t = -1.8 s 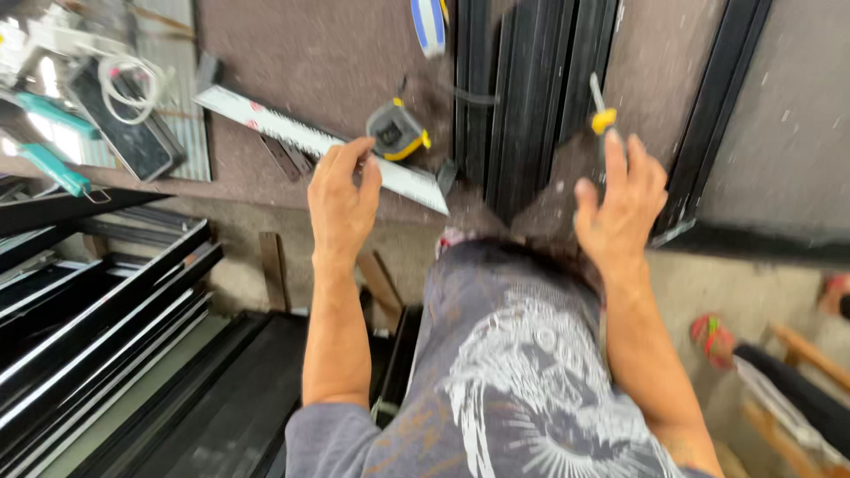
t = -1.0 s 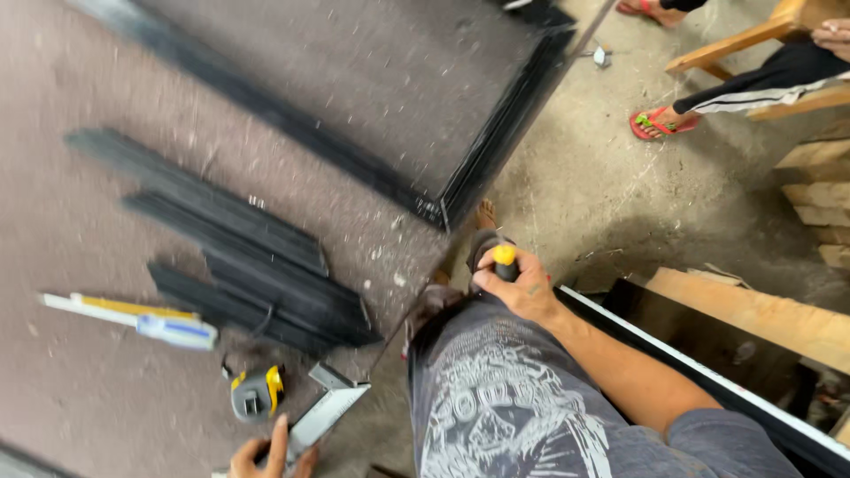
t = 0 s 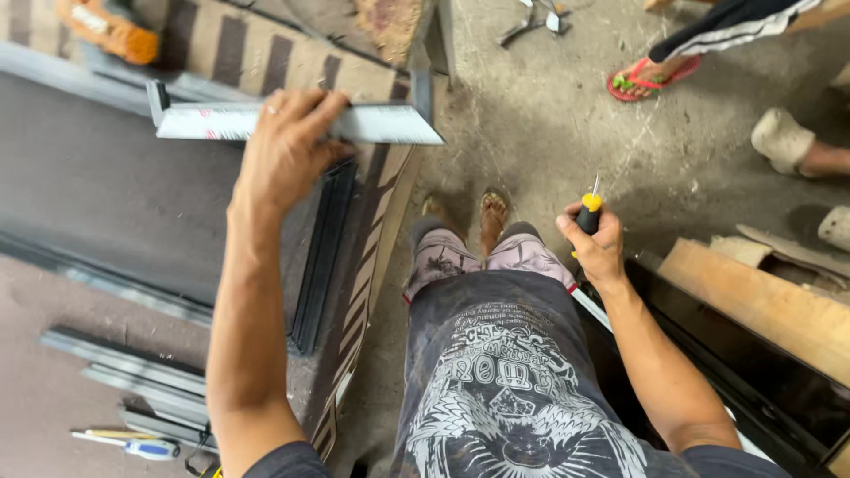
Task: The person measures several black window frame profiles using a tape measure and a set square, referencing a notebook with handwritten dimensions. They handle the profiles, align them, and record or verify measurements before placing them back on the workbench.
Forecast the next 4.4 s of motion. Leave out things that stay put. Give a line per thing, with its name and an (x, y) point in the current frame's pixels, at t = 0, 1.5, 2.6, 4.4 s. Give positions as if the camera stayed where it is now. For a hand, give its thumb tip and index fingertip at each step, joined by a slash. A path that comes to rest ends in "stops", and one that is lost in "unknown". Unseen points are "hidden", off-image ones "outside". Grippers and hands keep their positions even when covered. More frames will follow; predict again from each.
black mitred frame profile with white label and corner brackets: (295, 122) (348, 168) (348, 168) hidden
grey and yellow screwdriver: (588, 216) (575, 85) (331, 472) outside
left hand: (350, 153)/(346, 103) outside outside unknown
right hand: (566, 220)/(574, 214) (548, 90)/(559, 85) outside outside

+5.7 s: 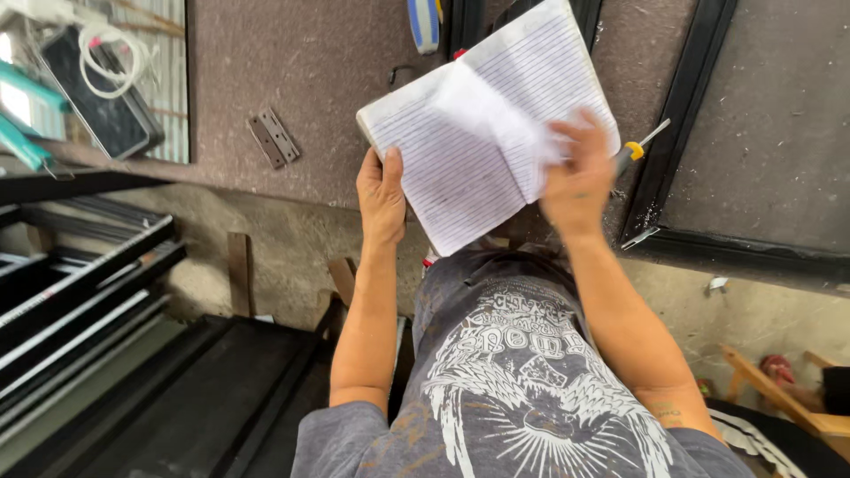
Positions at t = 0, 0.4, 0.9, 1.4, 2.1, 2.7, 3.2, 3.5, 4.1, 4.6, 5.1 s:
lined notebook with red cover: (489, 126) (484, 125) (460, 127) (466, 139) (255, 67) (262, 91) stops
yellow and grey tape measure: (380, 125) (380, 125) (380, 125) (380, 125) (368, 143) (585, 243) (634, 233) (627, 262) (633, 286) stops
left hand: (393, 154)/(402, 141) (398, 163)/(400, 146) (413, 168)/(396, 146) (421, 157)/(406, 127) (194, 94)/(163, 68) (412, 141)/(372, 115) (415, 161)/(381, 134) (413, 159)/(381, 130) (414, 155)/(390, 124) (417, 151)/(393, 123) (414, 149)/(397, 127)
right hand: (546, 152)/(570, 119) (459, 229)/(479, 171) (509, 241)/(538, 205) (566, 171)/(608, 124) (372, 190)/(331, 142) (553, 270)/(559, 207) (604, 250)/(622, 194) (608, 264)/(617, 224) (628, 294)/(612, 266) (629, 299)/(615, 269) (623, 294)/(614, 270)

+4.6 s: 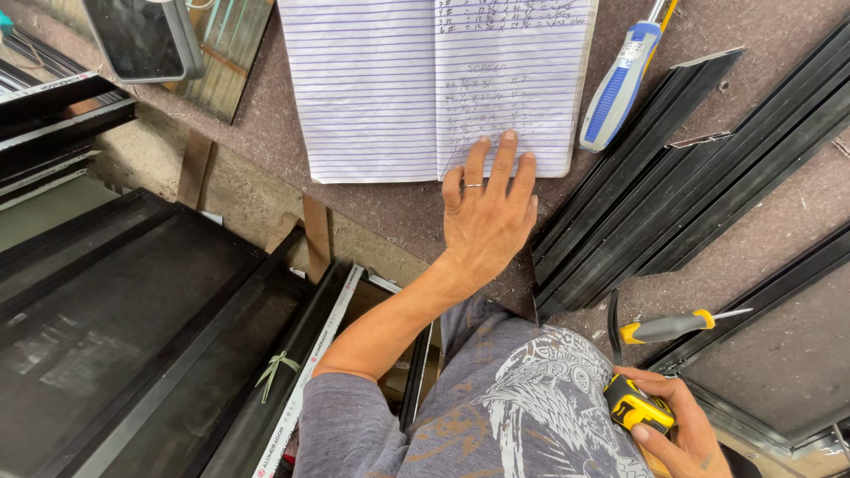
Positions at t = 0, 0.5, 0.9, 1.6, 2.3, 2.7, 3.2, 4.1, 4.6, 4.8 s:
yellow and grey tape measure: (639, 408) (638, 406) (636, 403) (617, 353) (605, 336) stops
left hand: (530, 196)/(527, 158) (526, 191)/(527, 162) (526, 191)/(525, 162) (521, 199)/(531, 155) (518, 202)/(529, 154) (517, 203)/(529, 156) (514, 202)/(529, 155) stops
right hand: (637, 425)/(636, 390) (636, 421)/(635, 390) (631, 417)/(631, 388) (624, 361)/(628, 322) (597, 339)/(607, 305) (576, 354)/(603, 305) (574, 351)/(601, 304) (571, 347)/(597, 302) stops

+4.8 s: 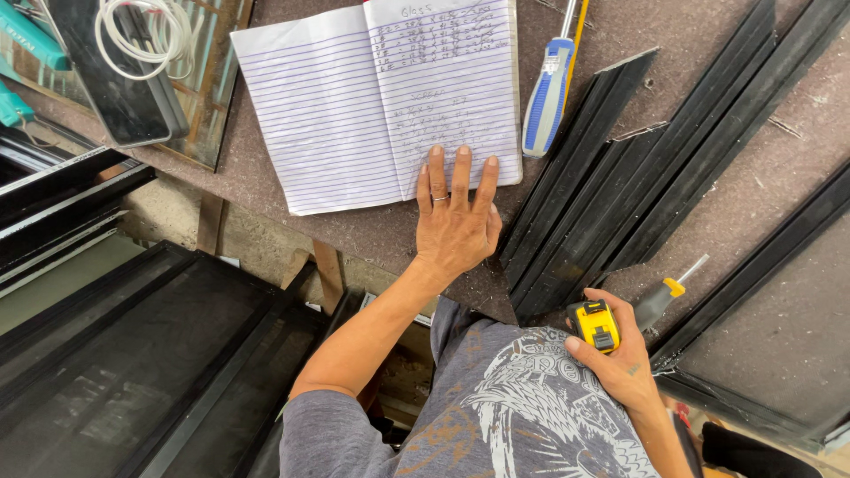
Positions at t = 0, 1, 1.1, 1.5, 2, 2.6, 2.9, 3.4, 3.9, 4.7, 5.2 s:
black mitred frame profile with white label and corner brackets: hidden hidden hidden hidden hidden hidden hidden outside outside (828, 354) (789, 236)
yellow and grey tape measure: (594, 325) (592, 336) (602, 343) (621, 390) (577, 363) (572, 368) (611, 388) outside outside (749, 448) (733, 353)
left hand: (488, 205)/(491, 160) (487, 204)/(495, 161) (483, 201)/(489, 157) (480, 198)/(481, 154) (481, 195)/(478, 155) (488, 208)/(489, 176) (537, 475)/(552, 473) outside (677, 413)/(696, 402) (764, 390)/(781, 360) (751, 227)/(747, 225)
right hand: (568, 341)/(590, 294) (564, 355)/(591, 303) (574, 361)/(597, 303) (628, 431)/(617, 344) (569, 399)/(575, 331) (555, 403)/(573, 331) (595, 425)/(606, 355) outside (838, 453)/outside (746, 458)/(714, 423) (737, 370)/(772, 289)

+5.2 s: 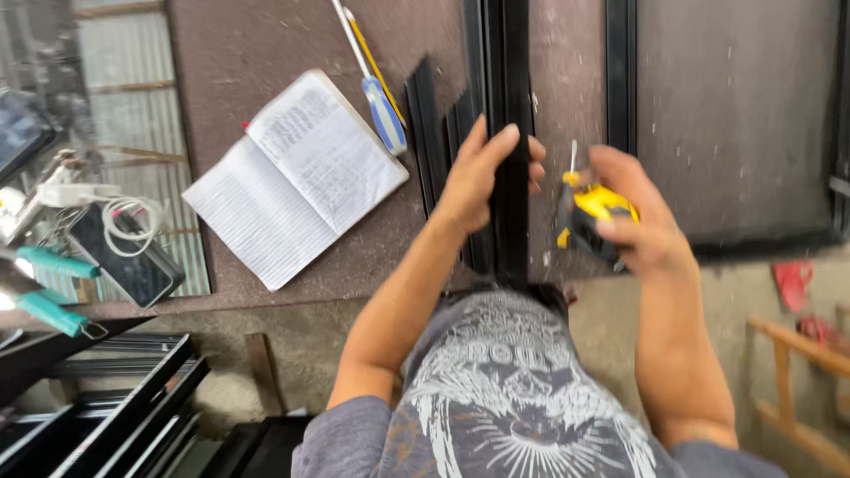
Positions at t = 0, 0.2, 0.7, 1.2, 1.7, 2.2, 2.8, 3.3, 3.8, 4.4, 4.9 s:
black mitred frame profile with white label and corner brackets: (509, 113) (503, 110) (481, 96) (436, 86) (431, 116) (446, 120) (446, 125) (415, 115) (389, 102) (393, 108) (393, 108)
yellow and grey tape measure: (600, 216) (564, 142) (576, 211) (633, 350) (569, 296) (556, 288) (554, 284) (573, 302) (591, 306) stops
left hand: (518, 123)/(526, 124) (522, 114)/(522, 81) (473, 75)/(509, 71) (391, 43)/(462, 31) (399, 84)/(458, 61) (410, 90)/(461, 66) (414, 93)/(462, 71) (379, 86)/(422, 66) (354, 94)/(390, 60) (359, 97)/(396, 63) (360, 99)/(398, 65)
right hand: (602, 226)/(594, 153) (548, 180)/(584, 89) (568, 243)/(580, 182) (642, 351)/(623, 320) (559, 292)/(557, 264) (543, 290)/(549, 258) (537, 290)/(545, 259) (556, 318)/(558, 280) (577, 321)/(566, 283) stops

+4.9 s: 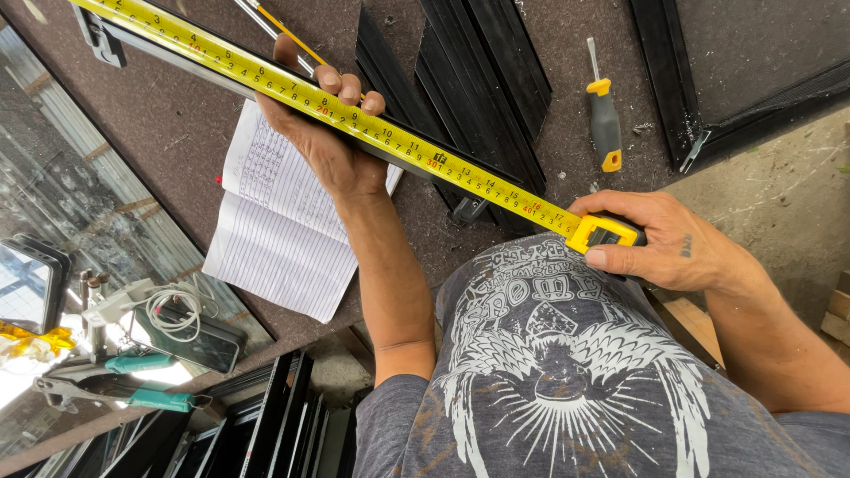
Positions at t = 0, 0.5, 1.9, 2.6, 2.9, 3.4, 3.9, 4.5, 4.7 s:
black mitred frame profile with white label and corner brackets: (301, 100) (301, 99) (423, 74) (472, 45) (480, 48) stops
yellow and grey tape measure: (606, 236) (605, 236) (624, 200) (571, 191) (571, 193) (577, 192) (572, 193) stops
left hand: (258, 109)/(283, 47) (258, 107)/(284, 48) (387, 80)/(431, 58) (473, 59)/(425, 28) (462, 173)/(426, 143) (425, 237)/(362, 232) (425, 231)/(363, 224) (427, 224)/(365, 217) (427, 224)/(367, 217)
right hand: (592, 261)/(573, 216) (591, 259)/(574, 216) (631, 198)/(612, 159) (567, 200)/(554, 150) (563, 199)/(554, 146) (570, 193)/(557, 146) (564, 195)/(551, 150) stops

